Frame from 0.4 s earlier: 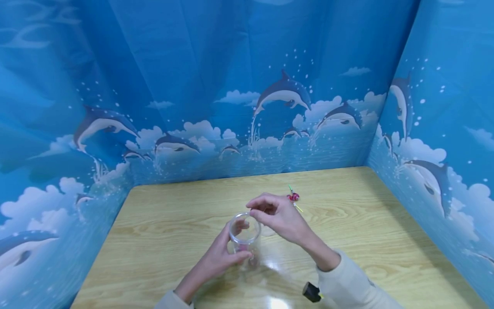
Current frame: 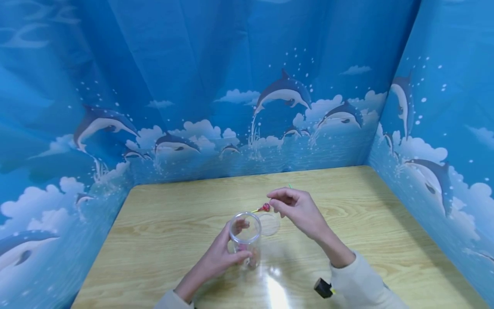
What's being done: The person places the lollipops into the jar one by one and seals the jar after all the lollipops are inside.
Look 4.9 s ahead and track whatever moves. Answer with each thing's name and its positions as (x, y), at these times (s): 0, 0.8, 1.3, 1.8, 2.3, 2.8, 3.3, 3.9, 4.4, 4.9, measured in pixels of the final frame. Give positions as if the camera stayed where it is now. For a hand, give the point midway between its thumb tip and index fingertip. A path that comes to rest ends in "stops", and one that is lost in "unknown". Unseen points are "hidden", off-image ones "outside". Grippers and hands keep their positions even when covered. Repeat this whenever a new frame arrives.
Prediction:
red lollipop with yellow stick: (289, 198) (289, 198) (289, 198) (289, 198) (289, 198) (288, 198) (287, 200) (288, 196) (289, 185) (290, 179)
right hand: (268, 200) (302, 192) (304, 195) (302, 201) (299, 206) (298, 209) (297, 209) (299, 205) (302, 195) (305, 189)

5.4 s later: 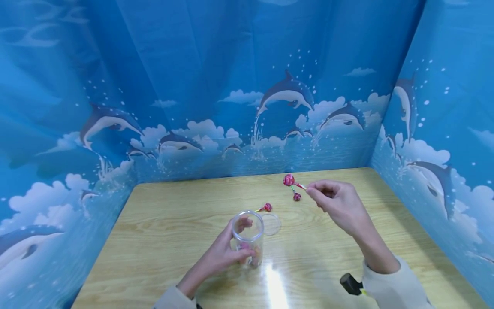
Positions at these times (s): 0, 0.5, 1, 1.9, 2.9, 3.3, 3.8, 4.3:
red lollipop with yellow stick: (289, 180) (280, 188) (263, 203) (250, 221) hidden hidden hidden hidden
right hand: (307, 190) (297, 198) (282, 209) (257, 213) (252, 215) (263, 206) (284, 195) (295, 195)

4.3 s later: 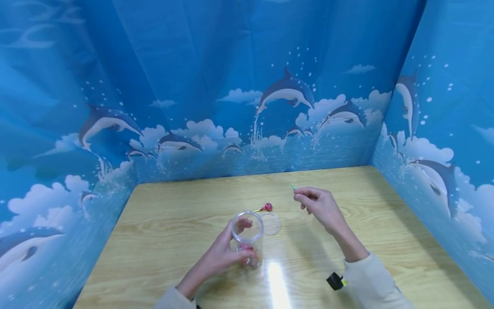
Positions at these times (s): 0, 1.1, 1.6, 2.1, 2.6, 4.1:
dark pink lollipop with green stick: (296, 197) (296, 197) (296, 197) (296, 197) (293, 195) (285, 194)
right hand: (295, 195) (310, 190) (306, 189) (301, 191) (297, 190) (291, 195)

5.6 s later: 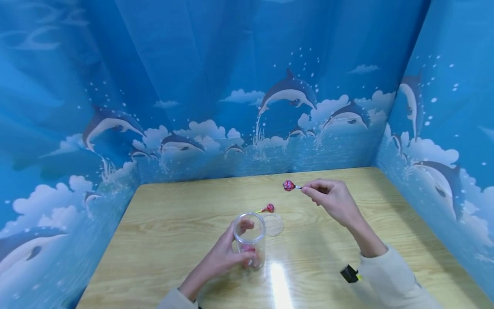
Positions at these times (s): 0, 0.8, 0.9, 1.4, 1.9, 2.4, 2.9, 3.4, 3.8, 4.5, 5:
dark pink lollipop with green stick: (289, 185) (255, 212) (253, 217) (252, 223) (247, 229) hidden hidden hidden hidden hidden hidden
red lollipop with yellow stick: (270, 208) (270, 208) (270, 208) (270, 208) (270, 208) (270, 208) (270, 208) (270, 208) (270, 208) (268, 200) (263, 194)
right hand: (303, 190) (270, 212) (266, 214) (258, 216) (246, 221) (251, 211) (270, 195) (275, 201) (273, 208) (269, 204) (265, 197)

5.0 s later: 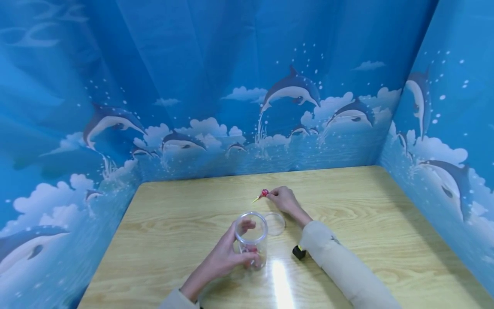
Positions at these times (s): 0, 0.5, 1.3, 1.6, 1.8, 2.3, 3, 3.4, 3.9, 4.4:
red lollipop with yellow stick: (265, 193) (261, 190) (262, 190) (259, 194) (261, 190) (274, 186) (279, 197) (263, 209) (254, 223) (251, 227)
right hand: (267, 196) (260, 195) (264, 199) (268, 199) (268, 196) (285, 190) (292, 191) (276, 200) (256, 211) (250, 216)

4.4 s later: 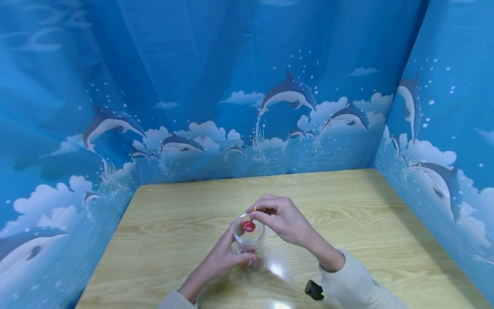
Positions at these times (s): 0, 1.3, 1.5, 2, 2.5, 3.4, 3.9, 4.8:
clear round jar lid: (272, 230) (272, 230) (272, 230) (272, 226) (272, 225) (279, 224) (274, 222) (252, 225)
right hand: (248, 216) (273, 216) (273, 219) (273, 226) (273, 227) (281, 225) (268, 220) (247, 223)

